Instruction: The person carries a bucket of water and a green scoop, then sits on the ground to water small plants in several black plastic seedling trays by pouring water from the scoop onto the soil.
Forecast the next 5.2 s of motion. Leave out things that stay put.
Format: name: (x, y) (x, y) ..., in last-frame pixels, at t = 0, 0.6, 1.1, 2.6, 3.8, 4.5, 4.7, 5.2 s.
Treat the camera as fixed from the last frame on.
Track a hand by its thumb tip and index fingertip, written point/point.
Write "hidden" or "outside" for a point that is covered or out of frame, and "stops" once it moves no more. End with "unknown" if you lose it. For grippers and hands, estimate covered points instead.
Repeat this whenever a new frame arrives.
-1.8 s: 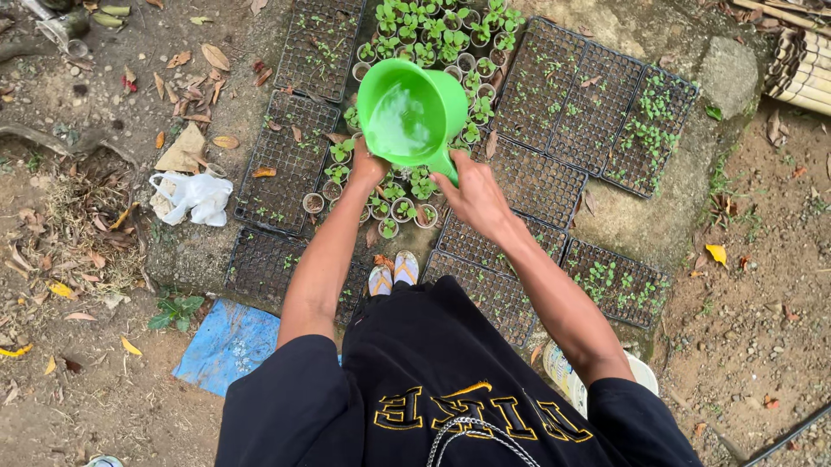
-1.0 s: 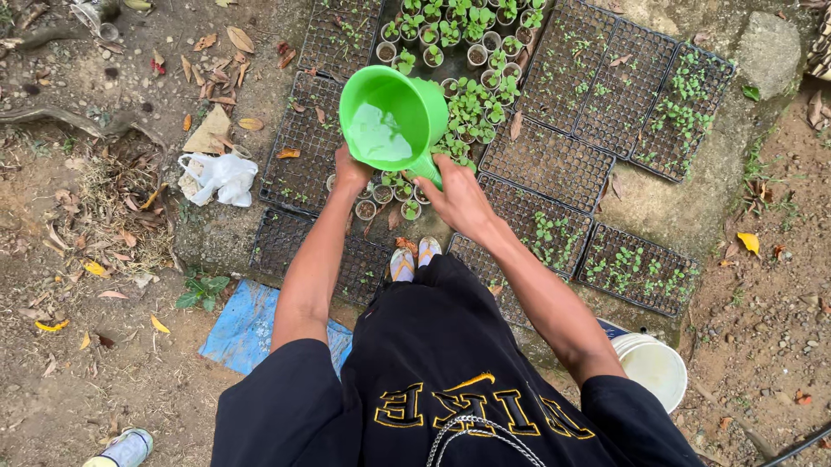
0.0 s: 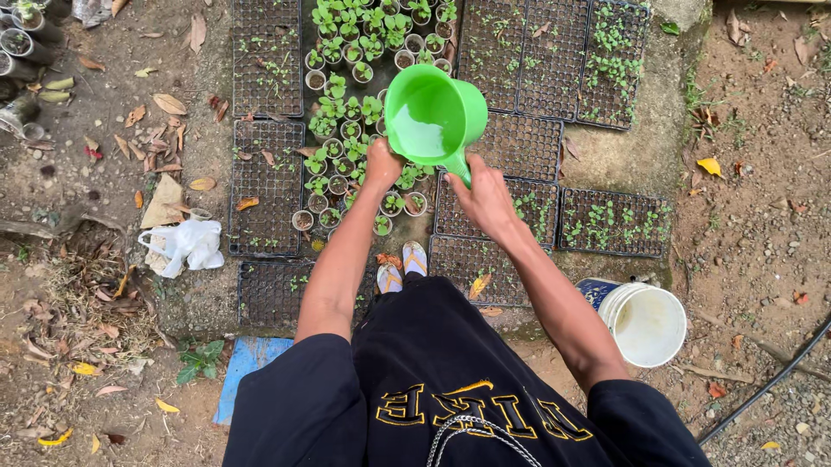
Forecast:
green plastic scoop: (434, 117) (407, 137) (412, 102) outside outside (266, 8) outside outside
left hand: (403, 147)/(404, 140) (385, 162)/(381, 151) (385, 133)/(383, 122) (348, 50)/(338, 34) (307, 54)/(294, 36) (299, 88)/(291, 68) (324, 70)/(318, 49) (394, 37)/(386, 43)
right hand: (450, 175)/(462, 163) (434, 194)/(442, 182) (443, 156)/(450, 148) (407, 17)/outside (334, 19)/outside (329, 67)/(338, 41) (354, 56)/(366, 35) (442, 27)/(455, 19)

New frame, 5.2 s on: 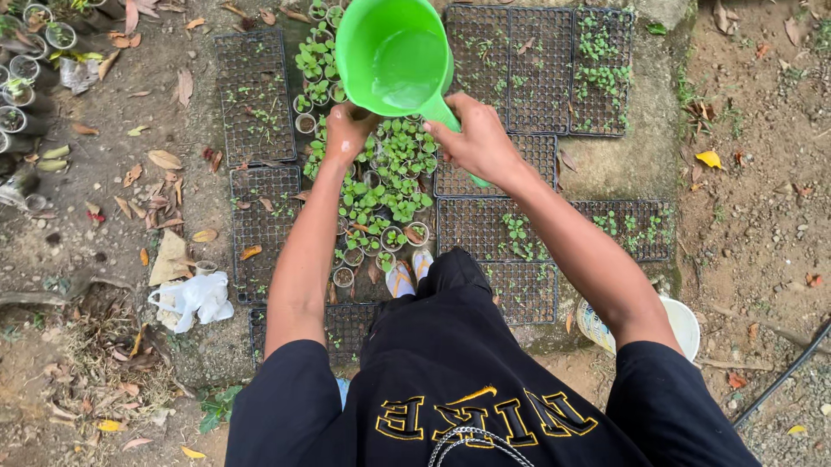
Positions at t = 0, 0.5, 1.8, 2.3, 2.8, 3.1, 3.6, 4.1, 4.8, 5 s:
green plastic scoop: (395, 57) (430, 64) outside outside outside outside outside outside outside outside
left hand: (379, 112)/(372, 117) (398, 115)/(396, 105) (443, 32)/(442, 12) outside outside outside outside outside outside (383, 14)/(380, 7)
right hand: (427, 125)/(438, 111) (454, 137)/(465, 129) outside outside outside outside outside outside outside outside

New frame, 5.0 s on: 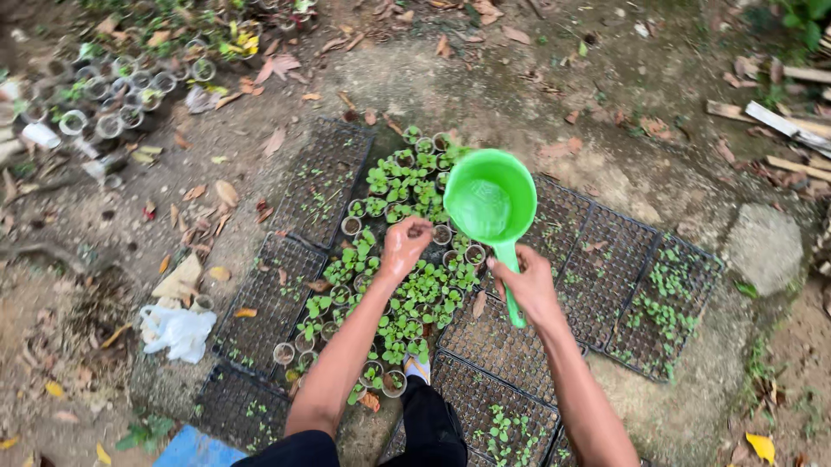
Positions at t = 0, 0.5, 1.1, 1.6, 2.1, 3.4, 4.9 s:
green plastic scoop: (491, 200) (424, 361) outside outside outside outside outside
left hand: (430, 235)/(431, 227) (371, 356)/(370, 344) outside outside outside outside outside
right hand: (489, 264)/(494, 257) (415, 434)/(420, 427) outside outside outside outside outside

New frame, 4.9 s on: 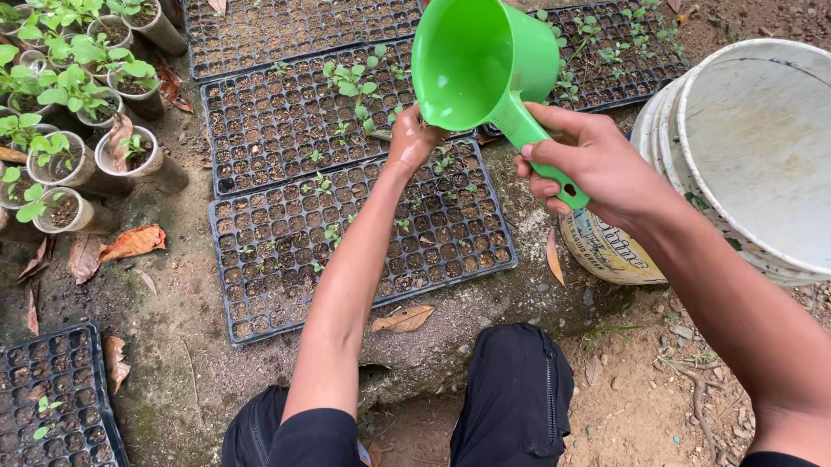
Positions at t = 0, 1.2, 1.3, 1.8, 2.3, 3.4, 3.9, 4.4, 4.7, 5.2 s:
green plastic scoop: (482, 65) (239, 113) (223, 119) (185, 150) (218, 184) (334, 149) (351, 133) (334, 163) (375, 163) (457, 119)
left hand: (447, 124)/(447, 112) (285, 167)/(284, 160) (272, 169)/(272, 162) (248, 207)/(249, 197) (270, 236)/(270, 227) (370, 207)/(366, 194) (361, 185)/(359, 178) (351, 223)/(348, 208) (381, 230)/(379, 230) (437, 179)/(438, 177)
right hand: (527, 152)/(506, 103) (315, 187)/(283, 145) (303, 191)/(269, 148) (274, 222)/(239, 182) (303, 249)/(268, 205) (403, 225)/(370, 183) (414, 209)/(384, 165) (404, 234)/(370, 193) (446, 235)/(412, 193) (505, 201)/(476, 156)

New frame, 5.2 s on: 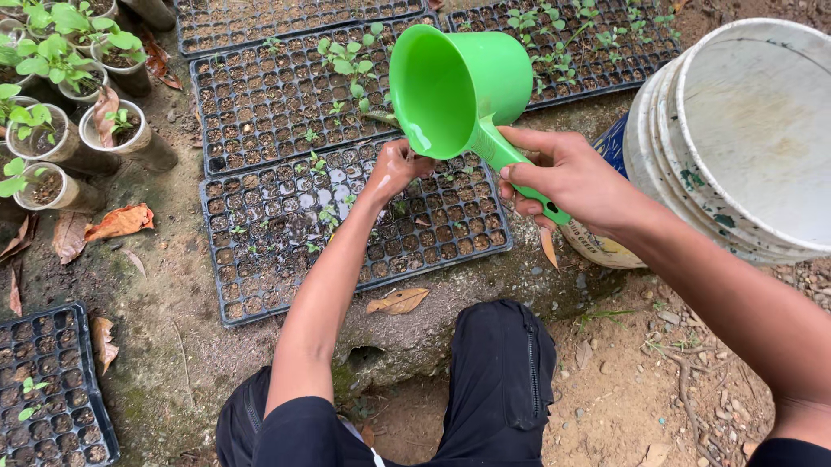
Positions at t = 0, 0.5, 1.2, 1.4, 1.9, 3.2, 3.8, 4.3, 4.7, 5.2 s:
green plastic scoop: (457, 90) (453, 52) (525, 16) (523, 18) (518, 16) (311, 73) (411, 94) (500, 91) (441, 125) (401, 157)
left hand: (432, 160)/(433, 159) (430, 139)/(431, 137) (460, 103)/(460, 108) (472, 102)/(469, 103) (478, 94)/(474, 93) (308, 119)/(315, 112) (396, 153)/(394, 145) (474, 164)/(470, 158) (430, 175)/(428, 159) (410, 210)/(406, 195)
right hand: (504, 174)/(475, 129) (535, 120)/(504, 86) (581, 93)/(555, 58) (578, 97)/(551, 59) (573, 98)/(547, 57) (395, 140)/(361, 101) (486, 160)/(456, 124) (562, 171)/(537, 125) (516, 197)/(486, 153) (484, 219)/(448, 182)

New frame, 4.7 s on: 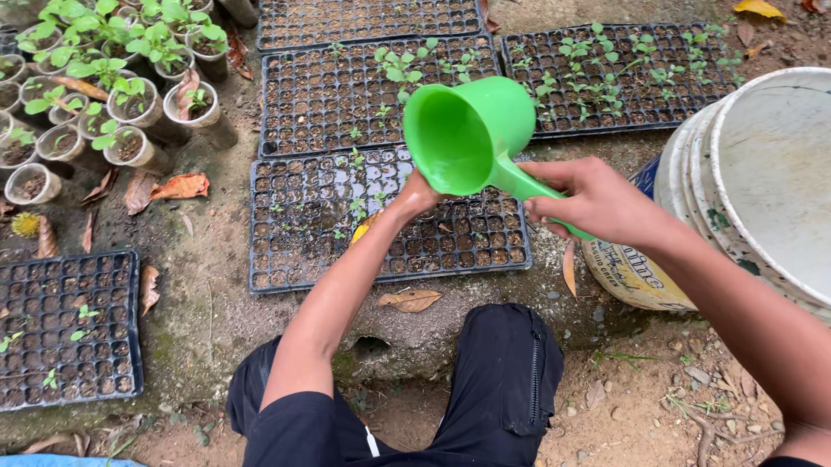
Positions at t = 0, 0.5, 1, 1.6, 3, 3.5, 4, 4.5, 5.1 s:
green plastic scoop: (467, 134) (426, 157) (509, 166) (512, 129) (391, 141) outside outside outside (751, 210)
left hand: (460, 184)/(461, 169) (435, 214)/(434, 200) (491, 226)/(491, 221) (480, 187)/(483, 185) (405, 199)/(406, 199) (418, 161)/(409, 153) outside/(822, 106) outside outside/(811, 158)
right hand: (529, 210)/(508, 165) (494, 227)/(467, 187) (563, 243)/(550, 202) (557, 207)/(544, 167) (439, 223)/(421, 180) (587, 219)/(591, 187) outside outside (774, 249)/(761, 261)

